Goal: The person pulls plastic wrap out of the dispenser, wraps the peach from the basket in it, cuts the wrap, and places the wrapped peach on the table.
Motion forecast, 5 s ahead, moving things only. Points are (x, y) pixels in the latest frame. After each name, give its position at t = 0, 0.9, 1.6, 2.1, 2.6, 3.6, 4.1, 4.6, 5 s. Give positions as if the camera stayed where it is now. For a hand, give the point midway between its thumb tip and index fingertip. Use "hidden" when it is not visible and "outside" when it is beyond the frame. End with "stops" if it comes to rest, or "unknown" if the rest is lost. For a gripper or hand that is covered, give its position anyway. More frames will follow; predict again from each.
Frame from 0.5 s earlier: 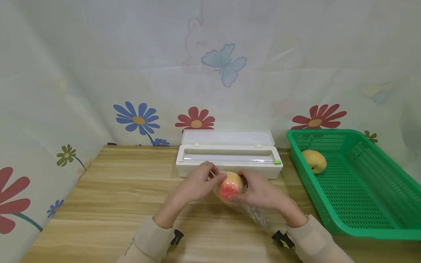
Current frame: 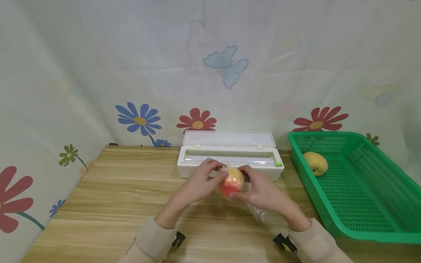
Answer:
yellow-red peach: (232, 183) (231, 177) (227, 175) (218, 165) (224, 166) (232, 171) stops
left hand: (230, 170) (237, 174) (233, 170) (223, 160) (229, 161) (238, 168) (240, 173) (234, 164) (234, 162)
right hand: (233, 182) (233, 178) (235, 174) (243, 176) (241, 165) (236, 172) (236, 175) (236, 172) (233, 172)

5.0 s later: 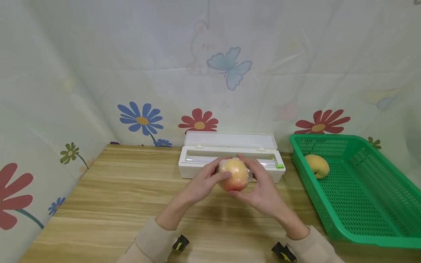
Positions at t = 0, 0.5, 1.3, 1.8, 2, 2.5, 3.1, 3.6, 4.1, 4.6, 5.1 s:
yellow-red peach: (234, 175) (233, 175) (233, 179) (237, 171) (239, 167) (234, 167) (232, 170) (225, 171) (183, 158) (152, 159) (135, 160)
left hand: (235, 163) (230, 161) (231, 162) (227, 156) (232, 160) (238, 167) (237, 170) (231, 169) (190, 156) (158, 154) (141, 155)
right hand: (235, 173) (236, 174) (235, 177) (239, 168) (243, 163) (244, 163) (244, 170) (242, 173) (258, 168) (264, 165) (266, 164)

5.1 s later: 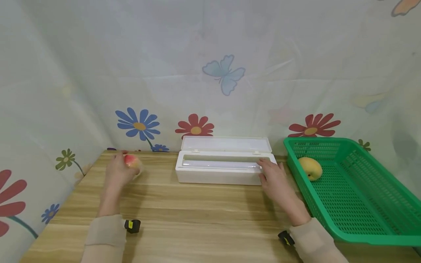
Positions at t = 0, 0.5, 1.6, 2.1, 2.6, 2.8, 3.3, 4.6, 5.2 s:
left hand: (138, 160) (135, 162) (196, 161) (195, 158) (194, 156) (194, 156) (192, 153) stops
right hand: (261, 167) (261, 169) (261, 169) (261, 168) (261, 164) (261, 164) (258, 160) (259, 162) (265, 159)

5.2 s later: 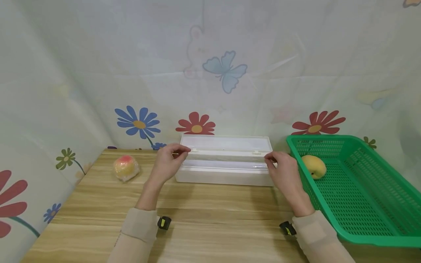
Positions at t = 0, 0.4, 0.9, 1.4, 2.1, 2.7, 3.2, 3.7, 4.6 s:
left hand: (193, 152) (192, 153) (191, 148) (190, 145) (189, 143) (187, 142) (186, 141) stops
right hand: (267, 158) (268, 156) (269, 152) (270, 149) (273, 148) (275, 148) (276, 148) (279, 148) (283, 151)

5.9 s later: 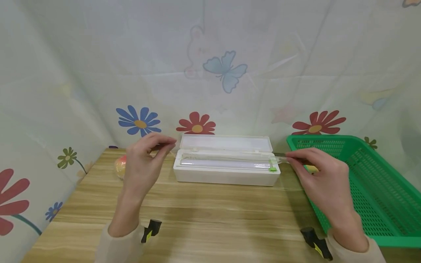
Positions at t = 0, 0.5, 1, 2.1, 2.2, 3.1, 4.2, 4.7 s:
clear plastic wrap sheet: (229, 157) (228, 162) (228, 169) (226, 187) (226, 188) (225, 197) (226, 203) (227, 202)
left hand: (178, 144) (176, 153) (177, 166) (179, 199) (180, 200) (182, 213) (186, 227) (188, 226)
right hand: (289, 158) (290, 165) (288, 175) (279, 209) (278, 213) (269, 228) (274, 238) (275, 235)

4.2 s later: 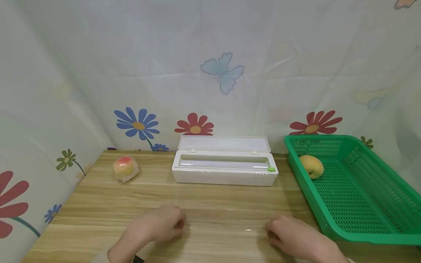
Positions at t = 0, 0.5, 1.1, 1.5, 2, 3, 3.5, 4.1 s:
yellow-red peach: (312, 167) (312, 167) (312, 167) (312, 167) (309, 166) (312, 164) (314, 163) (296, 147)
left hand: (185, 228) (187, 227) (189, 222) (190, 221) stops
right hand: (273, 238) (274, 235) (300, 179) (309, 158) (307, 152) unknown

